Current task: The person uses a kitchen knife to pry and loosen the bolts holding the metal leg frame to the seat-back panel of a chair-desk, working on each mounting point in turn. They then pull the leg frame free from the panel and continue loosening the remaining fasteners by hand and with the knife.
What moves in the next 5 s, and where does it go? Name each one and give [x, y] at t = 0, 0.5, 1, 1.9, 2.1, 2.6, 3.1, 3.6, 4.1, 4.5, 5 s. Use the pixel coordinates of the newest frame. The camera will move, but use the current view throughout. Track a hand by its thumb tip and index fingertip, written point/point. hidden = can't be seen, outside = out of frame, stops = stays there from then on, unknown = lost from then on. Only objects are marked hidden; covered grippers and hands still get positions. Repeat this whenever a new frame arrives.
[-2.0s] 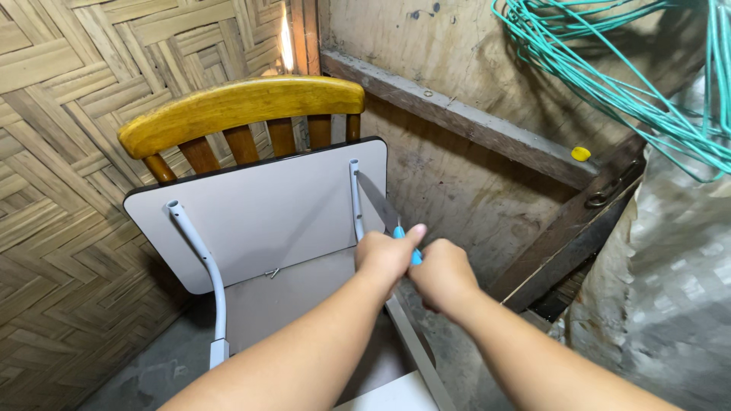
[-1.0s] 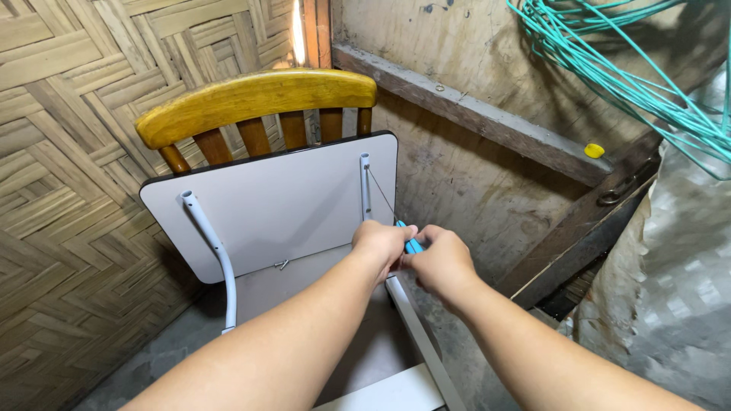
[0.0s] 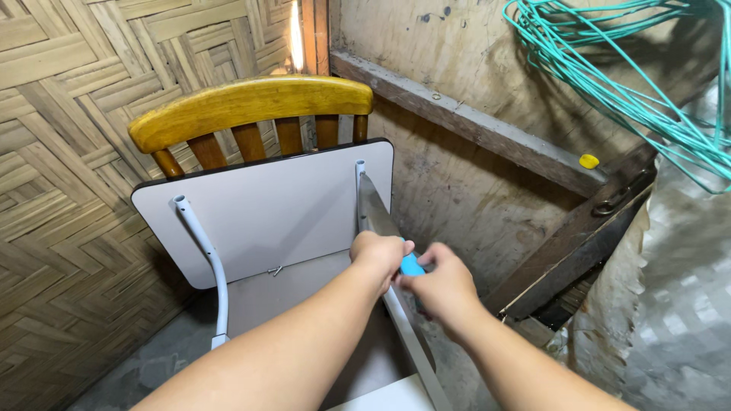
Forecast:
kitchen knife with blue handle: [389, 231] [394, 232] [407, 235] [432, 258] [437, 260] [426, 254] [422, 256] [353, 308] [367, 295] [389, 277] [388, 275]
small silver bolt: [362, 174] [362, 174] [362, 174] [362, 174] hidden hidden hidden [266, 266] hidden hidden hidden
left hand: [411, 240]/[405, 247] [412, 230]/[414, 244] [420, 247]/[420, 256] [363, 176]/[361, 185] [373, 167]/[361, 178] [367, 167]/[365, 174] [341, 226]/[344, 235] [280, 271]/[278, 282] [276, 291]/[275, 299] [354, 284]/[356, 287] [375, 300]/[375, 303]
right hand: [400, 274]/[417, 265] [407, 276]/[412, 280] [423, 271]/[425, 276] [452, 309]/[461, 302] [454, 312]/[461, 306] [443, 301]/[451, 294] [437, 302]/[445, 296] [369, 345]/[375, 345] [377, 315]/[379, 331] [398, 298]/[402, 316] [397, 299]/[398, 318]

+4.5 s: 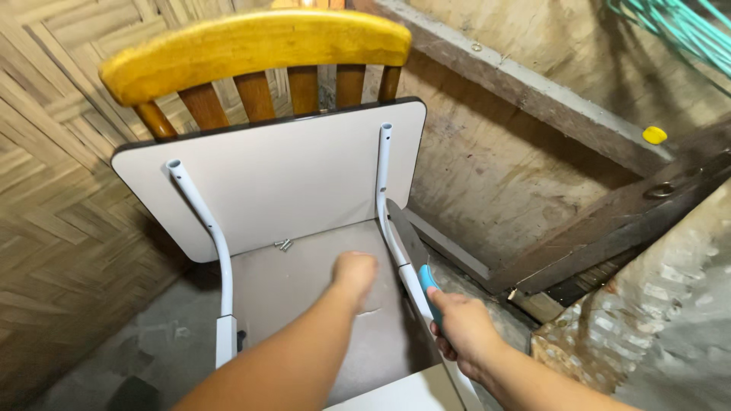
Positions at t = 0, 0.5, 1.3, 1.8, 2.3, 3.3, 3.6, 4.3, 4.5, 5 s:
kitchen knife with blue handle: [421, 265] [420, 262] [422, 262] [412, 247] [428, 250] [431, 258] [434, 244] [450, 256] [428, 243] [436, 248]
left hand: [373, 265]/[375, 269] [400, 288]/[400, 291] [395, 289]/[396, 293] [408, 268]/[417, 286] [436, 273]/[454, 282] [432, 270]/[438, 279] [456, 242]/[453, 258] [455, 246]/[445, 260] [457, 252]/[454, 256] [458, 247]/[457, 263]
right hand: [431, 290]/[435, 311] [430, 291]/[431, 314] [439, 285]/[433, 307] [417, 267]/[419, 293] [447, 273]/[448, 287] [447, 297]/[444, 302] [456, 287]/[458, 279] [468, 293]/[465, 288] [453, 288]/[456, 281] [454, 289]/[460, 275]

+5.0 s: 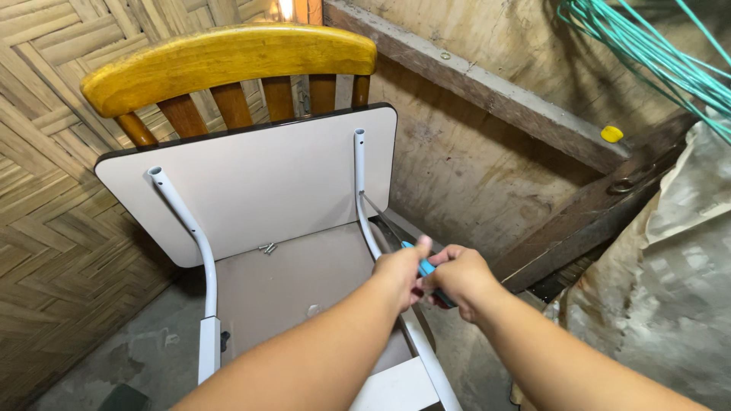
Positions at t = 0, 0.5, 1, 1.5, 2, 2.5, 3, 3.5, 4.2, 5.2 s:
left hand: [427, 242]/[427, 258] [416, 250]/[419, 261] [427, 237]/[420, 247] [418, 244]/[426, 259] [418, 248]/[414, 251] [426, 245]/[418, 257] [407, 250]/[411, 258] [419, 237]/[417, 246] [421, 244]/[410, 262] [423, 240]/[416, 250]
right hand: [421, 281]/[427, 268] [437, 260]/[415, 273] [417, 271]/[425, 254] [420, 265]/[413, 274] [426, 258]/[415, 263] [417, 278]/[419, 276] [421, 263]/[407, 273] [415, 276]/[421, 257] [413, 284]/[424, 259] [421, 281]/[421, 253]

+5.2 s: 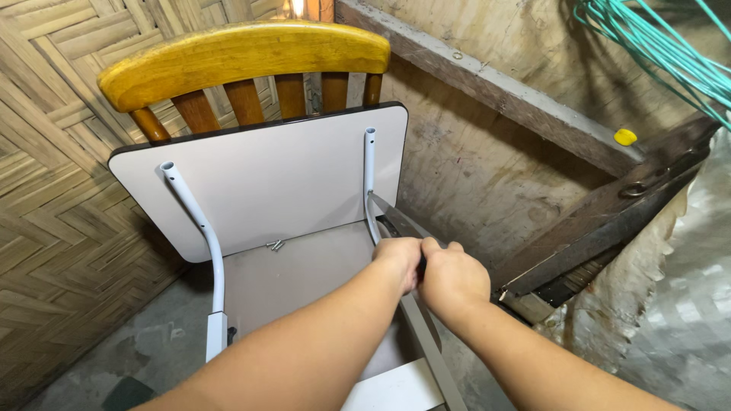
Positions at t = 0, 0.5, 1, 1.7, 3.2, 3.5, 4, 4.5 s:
kitchen knife with blue handle: [411, 232] [408, 234] [394, 236] [396, 243] [387, 251] [382, 277] [421, 252] [405, 271]
left hand: [429, 238]/[422, 248] [410, 246]/[413, 252] [415, 230]/[419, 246] [399, 241]/[403, 255] [395, 250]/[403, 261] [377, 256]/[384, 271] [367, 203]/[363, 208] [371, 192]/[367, 200]
right hand: [427, 278]/[428, 251] [437, 252]/[414, 263] [409, 259]/[417, 266] [402, 265]/[395, 272] [398, 283]/[399, 277] [393, 308]/[392, 308] [410, 295]/[424, 296] [400, 315]/[412, 315]

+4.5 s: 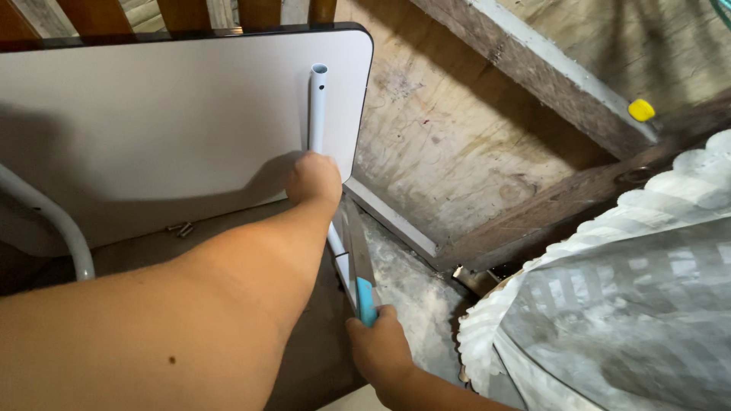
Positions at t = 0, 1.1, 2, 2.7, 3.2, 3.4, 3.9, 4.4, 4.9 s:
kitchen knife with blue handle: [361, 274] [349, 275] [293, 294] [260, 326] stops
white metal leg frame: [360, 402] [360, 402] outside outside outside [237, 395] [199, 308] [197, 272] [189, 243]
small silver bolt: hidden [307, 188] [220, 204] [220, 204] hidden hidden hidden hidden hidden
left hand: [326, 158]/[321, 169] [299, 184]/[306, 187] [131, 326]/[80, 335] [110, 375]/[105, 403] [28, 344]/[21, 374] outside outside outside outside
right hand: [354, 322]/[370, 319] [353, 321]/[366, 317] [325, 329]/[344, 313] [371, 318]/[388, 313] [372, 284]/[403, 290] [362, 236]/[391, 242] [356, 162]/[400, 156] [352, 134]/[394, 128] [337, 128]/[373, 117]

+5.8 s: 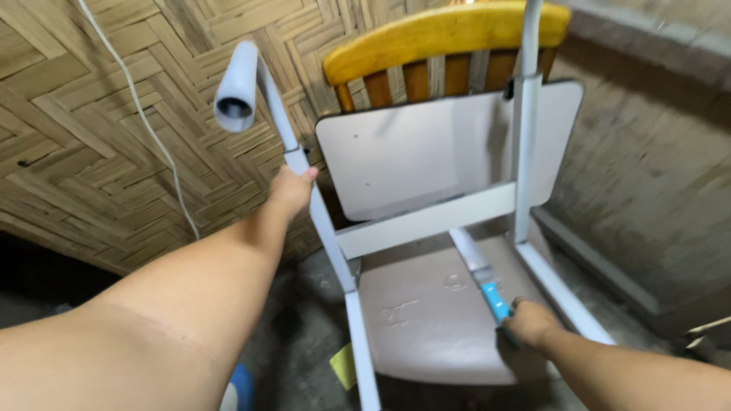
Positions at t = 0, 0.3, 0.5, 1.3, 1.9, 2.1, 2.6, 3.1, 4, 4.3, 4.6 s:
kitchen knife with blue handle: [484, 279] [484, 280] [501, 310] outside outside outside hidden hidden hidden outside outside
white metal leg frame: [428, 221] [428, 215] [425, 221] [465, 282] [437, 393] [459, 410] outside outside [470, 340] [457, 273] [447, 243]
left hand: [314, 169]/[296, 173] [312, 162]/[299, 168] [320, 161]/[296, 167] [397, 201]/[356, 223] [408, 152]/[354, 167] [417, 114]/[368, 121] [344, 157]/[295, 159] [264, 174]/[216, 185] [83, 167]/[10, 152] [269, 164]/[230, 176] [315, 162]/[299, 176]
right hand: [504, 321]/[513, 309] [508, 329]/[513, 318] [509, 340]/[515, 353] outside outside outside outside outside outside outside outside/[607, 3]

